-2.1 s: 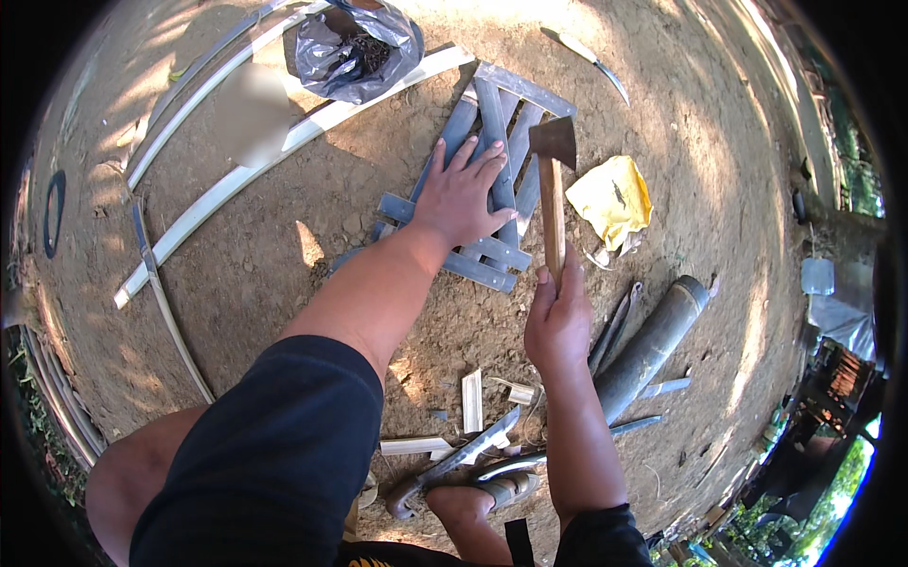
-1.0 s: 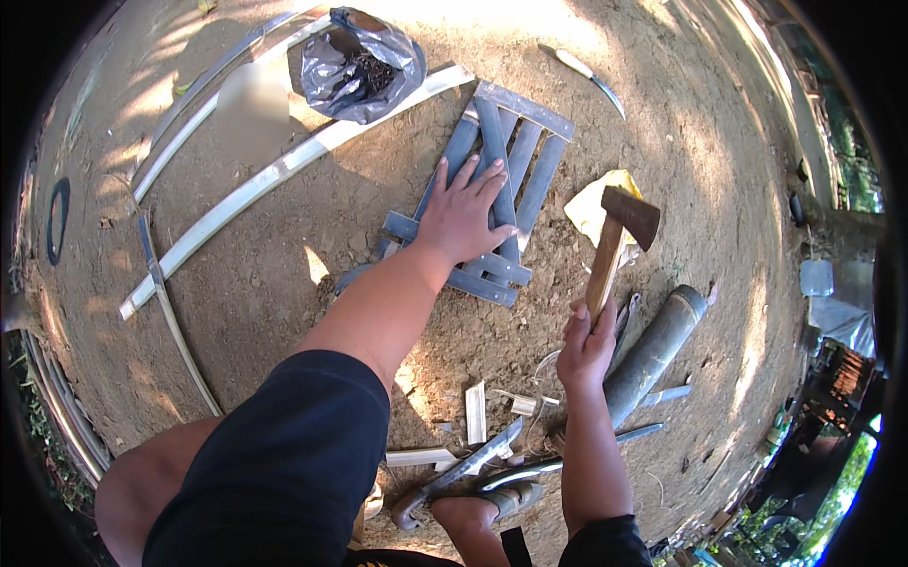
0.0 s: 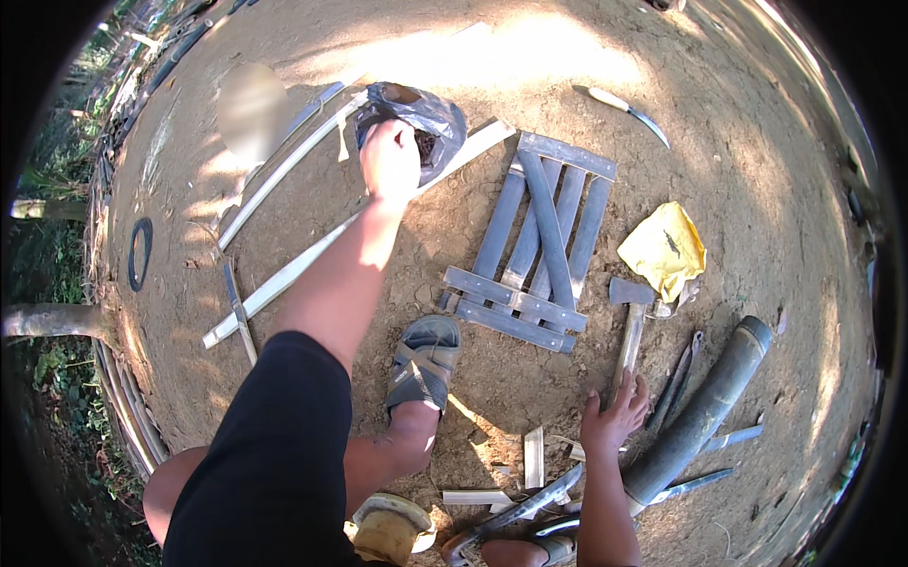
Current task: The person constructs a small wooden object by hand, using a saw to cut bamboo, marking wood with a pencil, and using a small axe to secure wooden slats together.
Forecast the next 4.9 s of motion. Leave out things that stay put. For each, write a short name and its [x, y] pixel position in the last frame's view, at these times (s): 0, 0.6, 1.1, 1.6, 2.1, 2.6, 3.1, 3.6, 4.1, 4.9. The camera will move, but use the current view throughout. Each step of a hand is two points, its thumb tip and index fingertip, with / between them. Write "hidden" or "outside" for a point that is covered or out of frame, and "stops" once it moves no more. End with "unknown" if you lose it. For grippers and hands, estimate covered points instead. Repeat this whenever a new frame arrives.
small axe with wooden handle: [633, 330] [633, 330] [633, 330] [633, 330] [633, 330] [633, 330] [633, 330] [636, 340] [593, 349] [585, 350]
small metal nail: hidden hidden hidden [560, 263] [570, 263] [578, 273] [575, 264] [558, 255] stops
left hand: [416, 134]/[413, 132] [423, 129]/[416, 127] [403, 152]/[403, 152] [566, 267]/[566, 255] [585, 265]/[578, 258] [588, 270]/[584, 264] [574, 264]/[574, 256] [556, 257]/[556, 251] stops
right hand: [595, 398]/[631, 372] [585, 400]/[613, 374] [605, 411]/[629, 391] [594, 432]/[616, 414] [598, 437]/[614, 420] [602, 436]/[618, 420] [617, 418]/[644, 389] [598, 395]/[595, 394] [556, 409]/[551, 413] [557, 414]/[550, 420]

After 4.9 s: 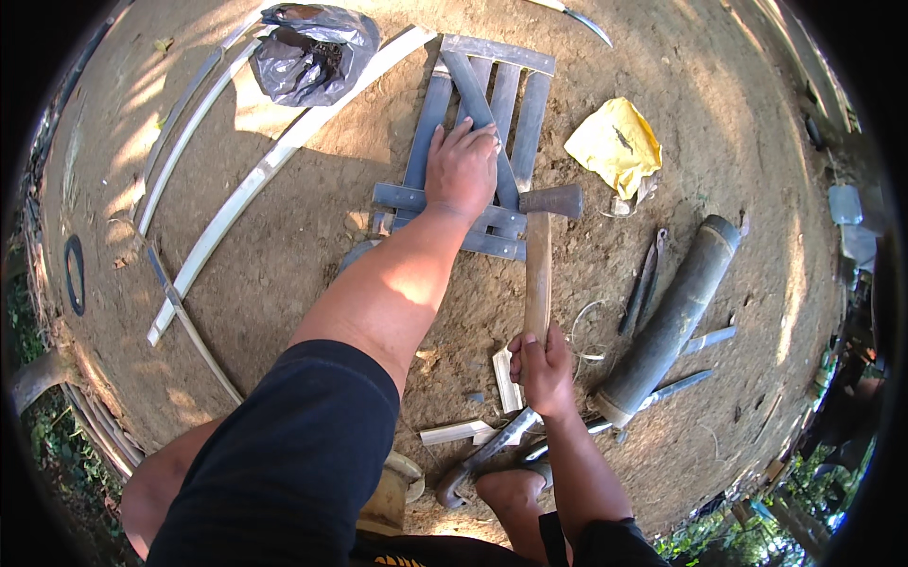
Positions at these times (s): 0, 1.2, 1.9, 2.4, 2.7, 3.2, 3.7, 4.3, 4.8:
small axe with wooden handle: [539, 255] [549, 167] [556, 225] [553, 167] [556, 190] [532, 177] [589, 161] [560, 189] [536, 182]
left hand: [494, 148]/[493, 142] [487, 144]/[487, 142] [488, 189]/[466, 104] [483, 186]/[460, 105] [492, 191]/[456, 108] [489, 194]/[457, 108] [488, 189]/[453, 100] [491, 193]/[458, 107] unknown
right hand: [529, 332]/[522, 341] [532, 271]/[556, 235] [533, 324]/[553, 293] [528, 270]/[551, 237] [526, 288]/[548, 260] [516, 275]/[534, 244] [526, 268]/[549, 227] [522, 277]/[536, 255] [523, 268]/[539, 247]

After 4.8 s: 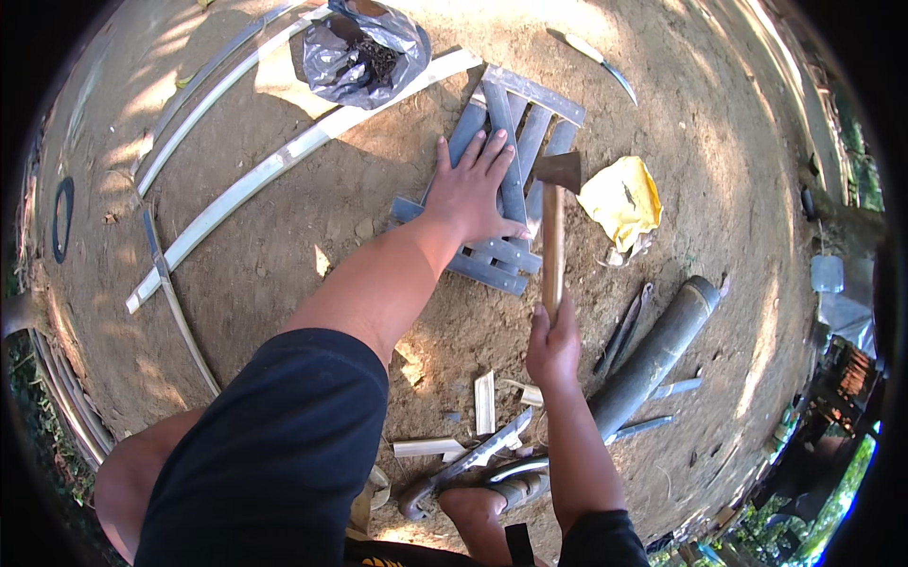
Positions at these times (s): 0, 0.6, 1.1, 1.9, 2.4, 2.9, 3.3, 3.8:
small axe with wooden handle: [553, 220] [709, 232] [660, 252] [629, 220] [549, 228] [609, 209] [602, 243] [576, 318]
right hand: [544, 304]/[559, 287] [582, 299]/[601, 276] [566, 311]/[592, 286] [569, 297]/[593, 272] [557, 307]/[571, 286] [575, 296]/[587, 274] [580, 318]/[594, 298] [546, 376]/[561, 366]

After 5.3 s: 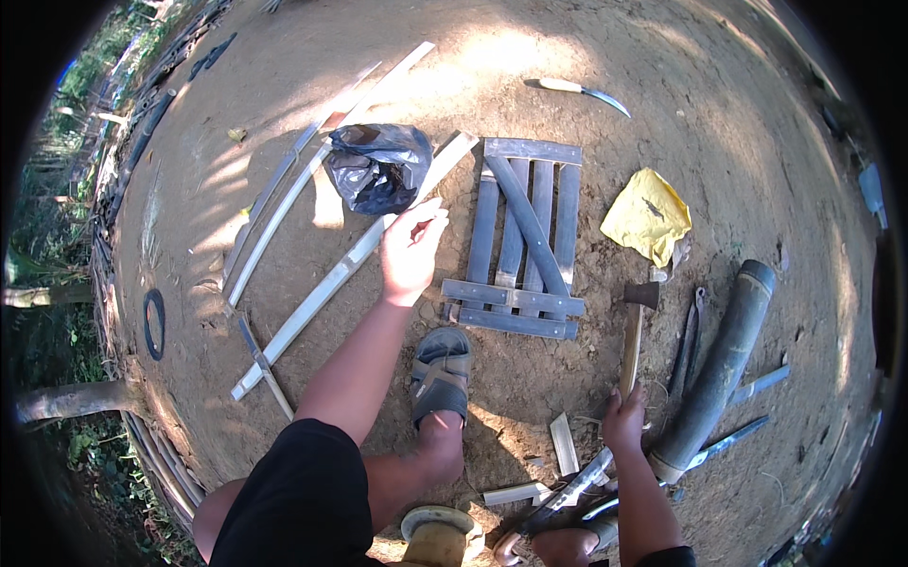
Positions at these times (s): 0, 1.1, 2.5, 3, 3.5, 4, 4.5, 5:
small axe with wooden handle: [633, 333] [640, 334] [627, 328] [537, 213] [529, 219] [526, 216] [528, 209] [559, 230]
small metal nail: [437, 215] [529, 199] [517, 199] [509, 200] [505, 201] [505, 204] [499, 202] [497, 203]
left hand: [435, 222]/[430, 203] [532, 197]/[529, 193] [516, 197]/[513, 195] [507, 199]/[505, 197] [500, 199]/[499, 196] stops
right hand: [613, 393]/[628, 382] [622, 387]/[638, 379] [604, 385]/[615, 380] [548, 286]/[560, 254] [548, 284]/[557, 252] [543, 289]/[552, 254] [544, 285]/[554, 254] [555, 301]/[569, 284]

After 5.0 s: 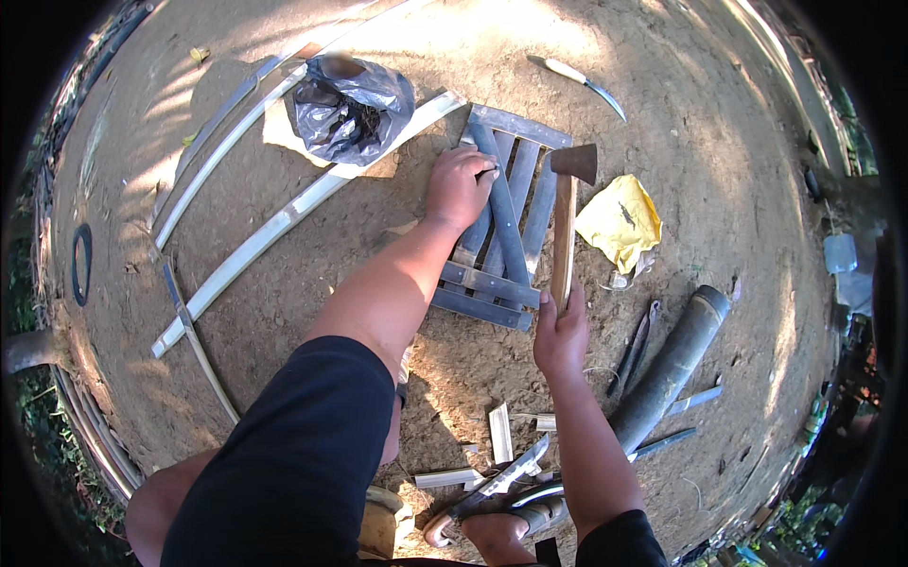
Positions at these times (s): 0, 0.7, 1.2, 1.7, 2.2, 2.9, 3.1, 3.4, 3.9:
small axe with wooden handle: [565, 220] [589, 249] [592, 259] [585, 249] [559, 222] [614, 217] [555, 220] [537, 219] [627, 195]
left hand: [492, 172]/[493, 166] [448, 230]/[441, 204] [445, 227]/[436, 202] [497, 228]/[465, 166] [497, 225]/[483, 141] unknown
right hand: [547, 296]/[562, 280] [543, 314]/[547, 311] [539, 318]/[541, 315] [534, 314]/[537, 310] [532, 299]/[547, 283] [529, 275]/[547, 246] [525, 289]/[540, 263] [523, 285]/[541, 259] [545, 264]/[563, 247]

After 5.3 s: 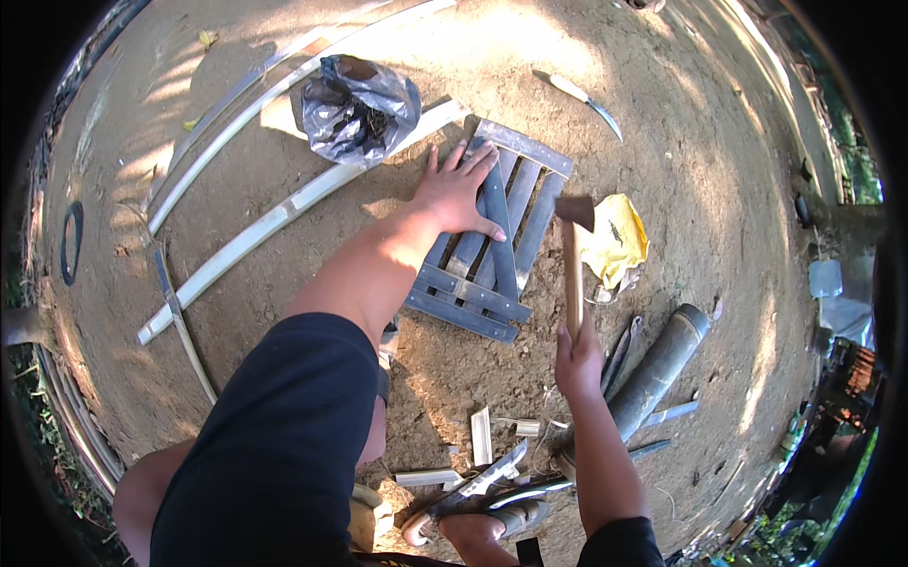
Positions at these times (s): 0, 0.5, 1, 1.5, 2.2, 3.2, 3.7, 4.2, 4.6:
small axe with wooden handle: [572, 258] [574, 345] [574, 345] hidden hidden hidden hidden hidden hidden
slatted bamboo panel: [488, 228] [528, 226] [786, 342] hidden hidden hidden hidden hidden hidden
left hand: [498, 236]/[492, 147] [521, 228]/[500, 224] [875, 364]/[839, 391] unknown
right hand: [565, 329]/[582, 304] [607, 422]/[629, 387] [786, 530]/[786, 487] unknown

